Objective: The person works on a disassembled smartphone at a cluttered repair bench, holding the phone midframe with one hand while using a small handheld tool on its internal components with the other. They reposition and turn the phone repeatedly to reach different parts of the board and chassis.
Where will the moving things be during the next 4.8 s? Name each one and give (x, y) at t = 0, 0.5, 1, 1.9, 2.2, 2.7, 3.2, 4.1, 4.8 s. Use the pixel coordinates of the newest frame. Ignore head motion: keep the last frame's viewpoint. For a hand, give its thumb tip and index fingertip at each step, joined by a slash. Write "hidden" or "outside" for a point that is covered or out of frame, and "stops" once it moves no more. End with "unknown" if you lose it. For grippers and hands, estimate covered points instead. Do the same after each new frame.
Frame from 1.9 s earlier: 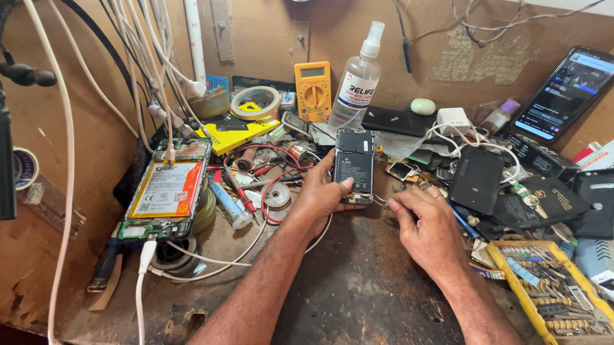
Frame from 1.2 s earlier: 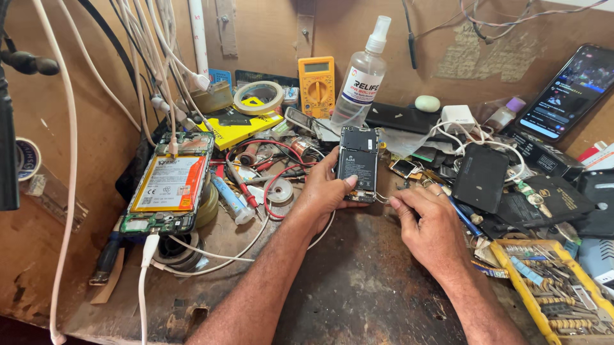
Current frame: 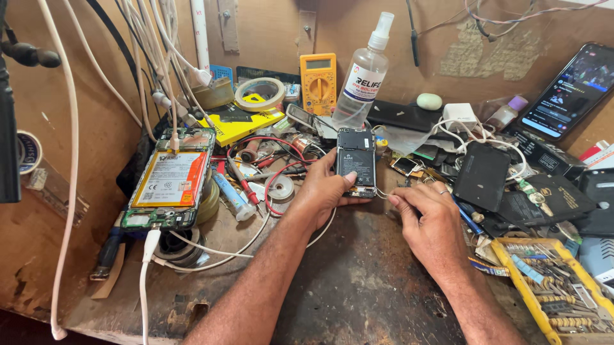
left hand: (356, 175)/(354, 149) (356, 176)/(351, 153) (356, 176)/(355, 155) (357, 177)/(356, 157) (358, 177)/(356, 153) (358, 177)/(354, 150) (356, 177)/(356, 156) (365, 192)/(357, 150) (364, 194)/(354, 148)

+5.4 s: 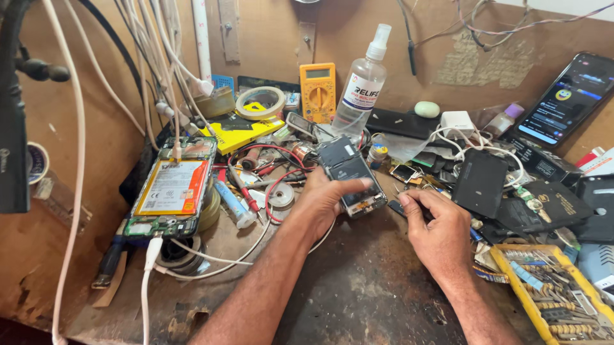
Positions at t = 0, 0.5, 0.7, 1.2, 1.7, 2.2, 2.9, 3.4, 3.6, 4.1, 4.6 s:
small metal tweezers: (400, 193) (404, 188) (395, 194) (390, 195) stops
left hand: (366, 184)/(356, 160) (360, 181)/(348, 171) (359, 182)/(349, 172) (359, 182)/(353, 171) (359, 181)/(349, 171) (360, 182)/(351, 173) stops
right hand: (404, 198)/(406, 195) (404, 198)/(407, 193) (398, 203)/(397, 200) (391, 205)/(390, 203) (390, 204)/(390, 201) (388, 204)/(389, 200) (387, 202)/(392, 198) (388, 203)/(393, 199) stops

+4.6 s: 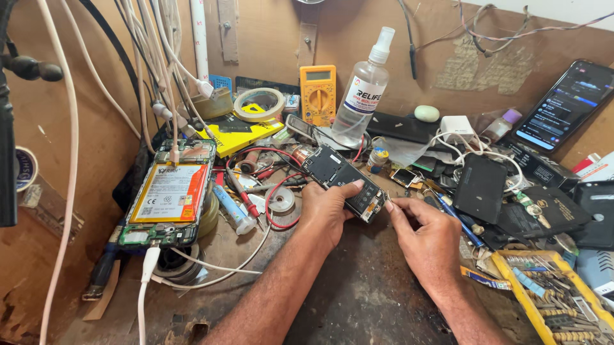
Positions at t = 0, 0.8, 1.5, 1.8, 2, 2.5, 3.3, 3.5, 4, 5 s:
disassembled smartphone with black battery: (344, 183) (345, 182) (344, 183) (345, 183) (345, 183) (344, 183) (347, 181) (350, 181) (350, 171) (354, 177)
small metal tweezers: (389, 199) (390, 200) (388, 198) (387, 199) (387, 200) (386, 200) (406, 193) (404, 195) (384, 204) (378, 212)
left hand: (360, 183)/(351, 174) (360, 184)/(350, 173) (361, 184)/(350, 172) (361, 184)/(350, 173) (361, 184)/(351, 173) (361, 185)/(347, 172) (364, 190)/(348, 171) (365, 194)/(339, 159) (358, 183)/(346, 145) (357, 182)/(352, 153)
right hand: (390, 208)/(392, 201) (391, 207)/(391, 202) (390, 206)/(393, 201) (388, 208)/(391, 202) (386, 208)/(391, 206) (386, 210)/(392, 206) (408, 199)/(411, 196) (408, 200)/(410, 195) (391, 210)/(394, 205) (385, 216)/(389, 208)

